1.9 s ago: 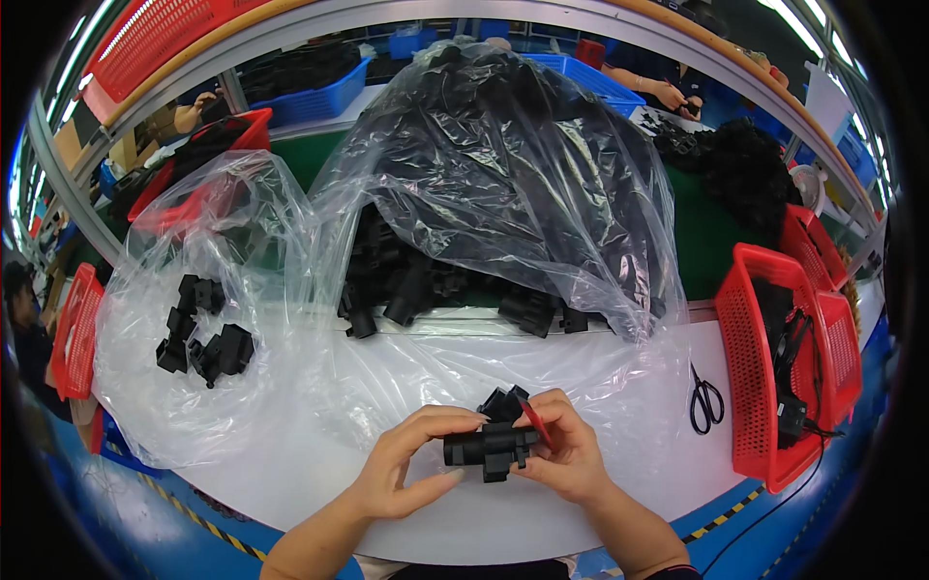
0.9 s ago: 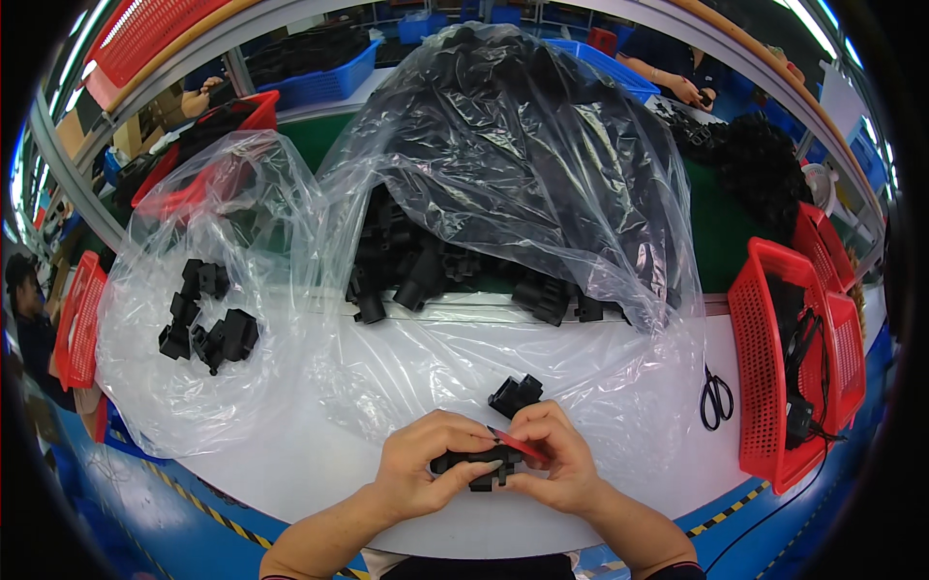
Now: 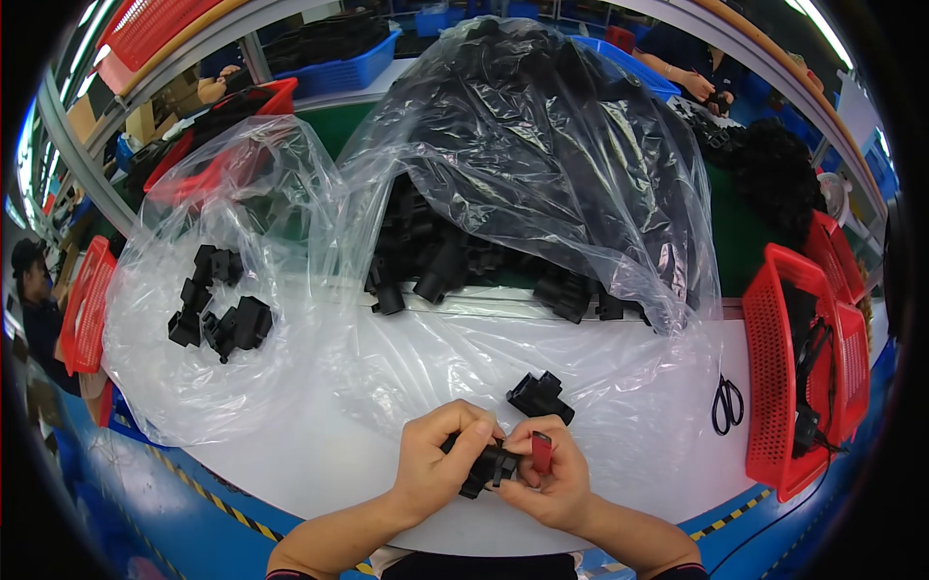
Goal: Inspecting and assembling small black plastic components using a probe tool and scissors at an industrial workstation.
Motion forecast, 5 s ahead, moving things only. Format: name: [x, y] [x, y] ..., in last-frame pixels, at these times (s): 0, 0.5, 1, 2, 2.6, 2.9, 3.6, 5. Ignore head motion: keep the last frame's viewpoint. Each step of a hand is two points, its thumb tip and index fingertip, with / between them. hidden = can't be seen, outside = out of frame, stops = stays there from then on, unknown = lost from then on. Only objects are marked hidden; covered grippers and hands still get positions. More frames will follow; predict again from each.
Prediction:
black plastic component: [485, 464] [502, 456] [514, 487] [511, 461] [527, 438] [511, 464] [159, 286] [186, 289]
black plastic component: [540, 397] [540, 397] [540, 397] [540, 397] [540, 397] [540, 397] [540, 397] [526, 427]
red-handled probe knife: [541, 452] [571, 426] [563, 404] [540, 447] [572, 437] [546, 477] [652, 356] [588, 398]
left hand: [486, 429]/[487, 437] [493, 426]/[500, 428] [503, 428]/[511, 450] [445, 407]/[475, 420] [472, 408]/[510, 422] [493, 414]/[503, 428] [315, 316]/[295, 263] [516, 470]/[520, 407]
right hand: [494, 491]/[511, 448] [511, 468]/[531, 428] [518, 444]/[523, 448] [506, 492]/[502, 434] [531, 458]/[520, 431] [524, 472]/[526, 469] [632, 378]/[612, 368] [537, 471]/[560, 396]

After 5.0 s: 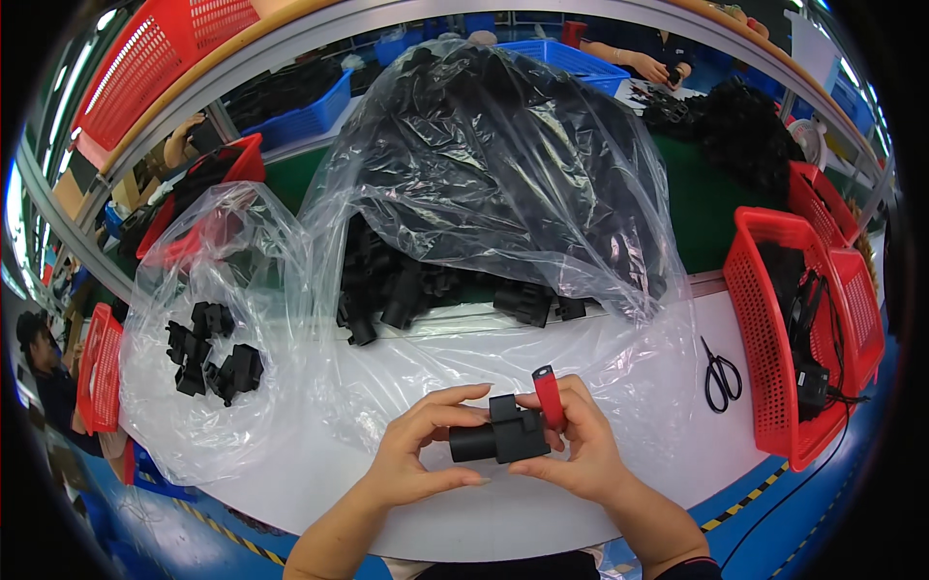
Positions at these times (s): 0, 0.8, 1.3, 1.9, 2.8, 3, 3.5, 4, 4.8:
black plastic component: [501, 434] [505, 435] [505, 433] [503, 433] [848, 192] [855, 278] [847, 288] [847, 288] hidden
red-handled probe knife: [550, 400] [550, 411] [551, 407] [545, 409] hidden hidden [874, 278] [840, 234] [607, 96]
red plastic basket with cables: [788, 335] [788, 335] [788, 335] [788, 335] [788, 335] [788, 335] [788, 335] [765, 348] [774, 355]
left hand: [487, 474]/[481, 415] [487, 458]/[476, 429] [487, 461]/[471, 426] [482, 451]/[470, 430] [431, 377]/[428, 348] [440, 376]/[437, 351] [430, 390]/[429, 369] [445, 383]/[443, 372] [433, 314]/[407, 262]
right hand: [508, 474]/[523, 401] [506, 474]/[520, 406] [510, 472]/[523, 404] [505, 468]/[519, 406] [865, 227]/[843, 220] [858, 231]/[850, 234] [869, 283]/[863, 286] [818, 298]/[832, 310] [602, 114]/[601, 126]

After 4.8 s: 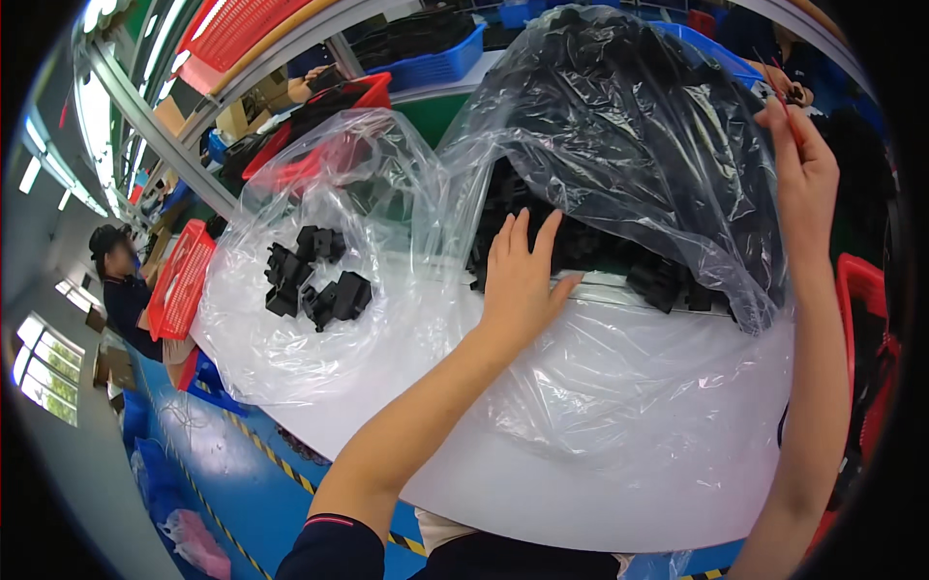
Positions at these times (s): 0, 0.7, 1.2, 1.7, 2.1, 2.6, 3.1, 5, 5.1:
black plastic component: hidden [623, 372] [618, 397] [616, 399] [617, 401] [617, 396] [602, 398] [617, 420] [612, 413]
red-handled probe knife: [775, 90] [665, 368] [653, 393] [648, 396] [646, 397] [655, 386] [688, 367] [669, 377] [669, 375]
left hand: [570, 273]/[557, 213] [606, 404]/[619, 337] [584, 418]/[590, 385] [582, 418]/[589, 397] [583, 418]/[591, 396] [585, 422]/[591, 387] [598, 437]/[604, 355] [582, 402]/[601, 372] [584, 405]/[594, 372]
right hand: [771, 107]/[765, 119] [620, 408]/[629, 355] [606, 443]/[630, 365] [603, 450]/[625, 375] [600, 449]/[622, 374] [610, 438]/[631, 377] [636, 410]/[659, 362] [647, 387]/[621, 386] [656, 383]/[625, 380]

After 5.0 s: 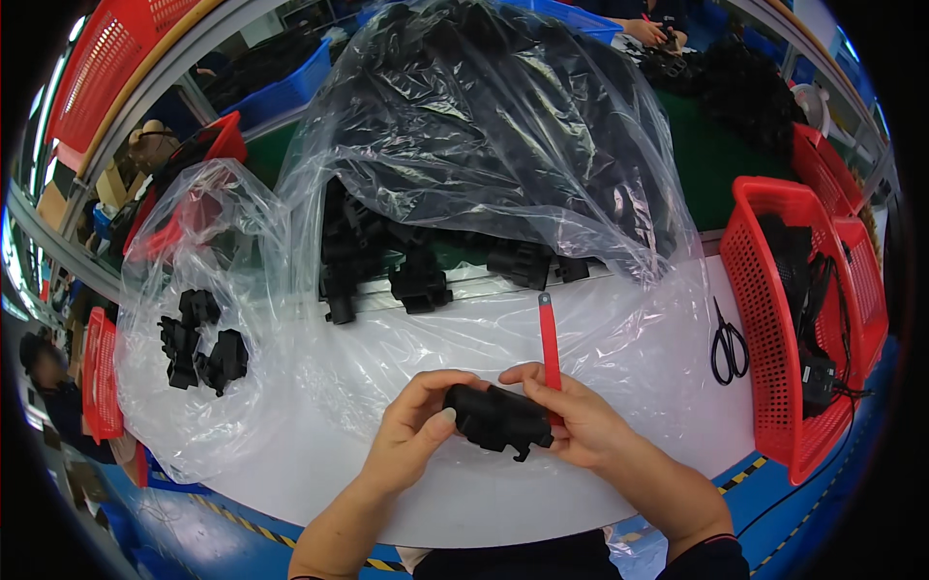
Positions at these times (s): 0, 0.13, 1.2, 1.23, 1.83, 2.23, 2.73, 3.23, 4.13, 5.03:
black plastic component: [499, 419] [491, 415] [479, 425] [478, 427] [485, 432] [515, 447] [524, 415] [504, 437] [460, 450] [450, 479]
red-handled probe knife: [550, 357] [549, 355] [536, 371] [535, 370] [533, 387] [559, 365] [524, 380] [522, 374] [563, 412] [563, 412]
black scissors: [727, 345] [727, 345] [727, 345] [727, 345] [727, 345] [727, 345] [727, 345] [727, 345] [715, 344] [526, 530]
left hand: [453, 414]/[467, 376] [455, 416]/[459, 379] [447, 383]/[483, 388] [449, 385]/[484, 391] [449, 387]/[490, 399] [487, 464]/[464, 417] [494, 476]/[474, 452] [504, 489]/[501, 478] [494, 501]/[480, 492] [482, 523]/[469, 516]
right hand: [529, 374]/[502, 380] [535, 367]/[504, 373] [521, 425]/[484, 381] [521, 426]/[483, 381] [512, 431]/[497, 388] [531, 451]/[523, 374] [521, 454]/[525, 375] [511, 446]/[499, 384] [723, 368]/[723, 332] [526, 531]/[497, 528]

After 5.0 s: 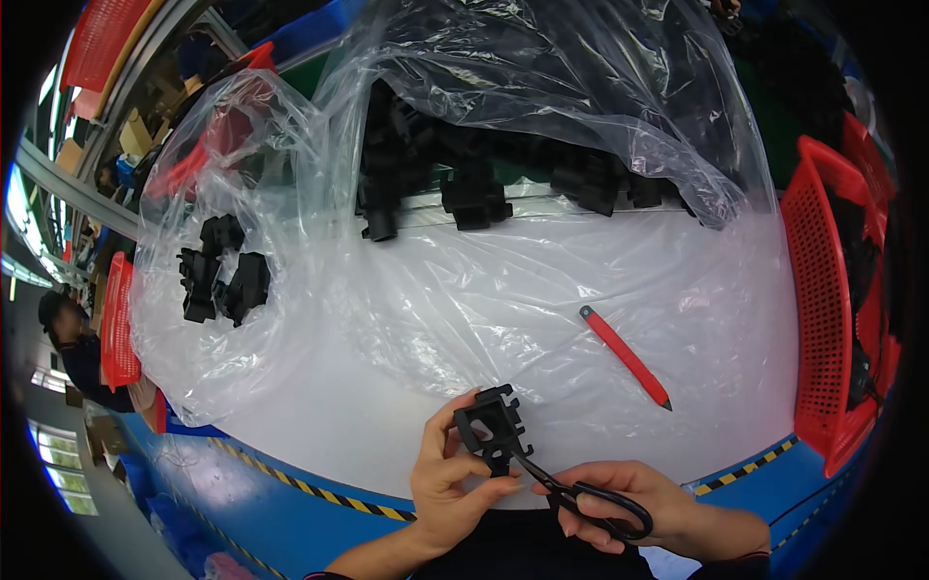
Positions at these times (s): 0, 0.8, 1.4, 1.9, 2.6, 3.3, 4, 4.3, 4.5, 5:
black plastic component: [492, 428] [496, 427] [498, 427] [495, 427] [488, 429] [483, 434] [483, 440] [472, 441] [473, 442] [457, 446]
black scissors: [578, 496] [586, 488] [583, 491] [577, 491] [570, 492] [557, 495] [573, 498] [777, 359] [788, 331] [780, 293]
right hand: [577, 497]/[540, 491] [578, 484]/[547, 481] [573, 490]/[548, 475] [570, 484]/[543, 471] [561, 486]/[534, 471] [556, 495]/[525, 476] [573, 505]/[542, 482] [776, 361]/[777, 327] [793, 332]/[792, 302] [796, 304]/[796, 270]

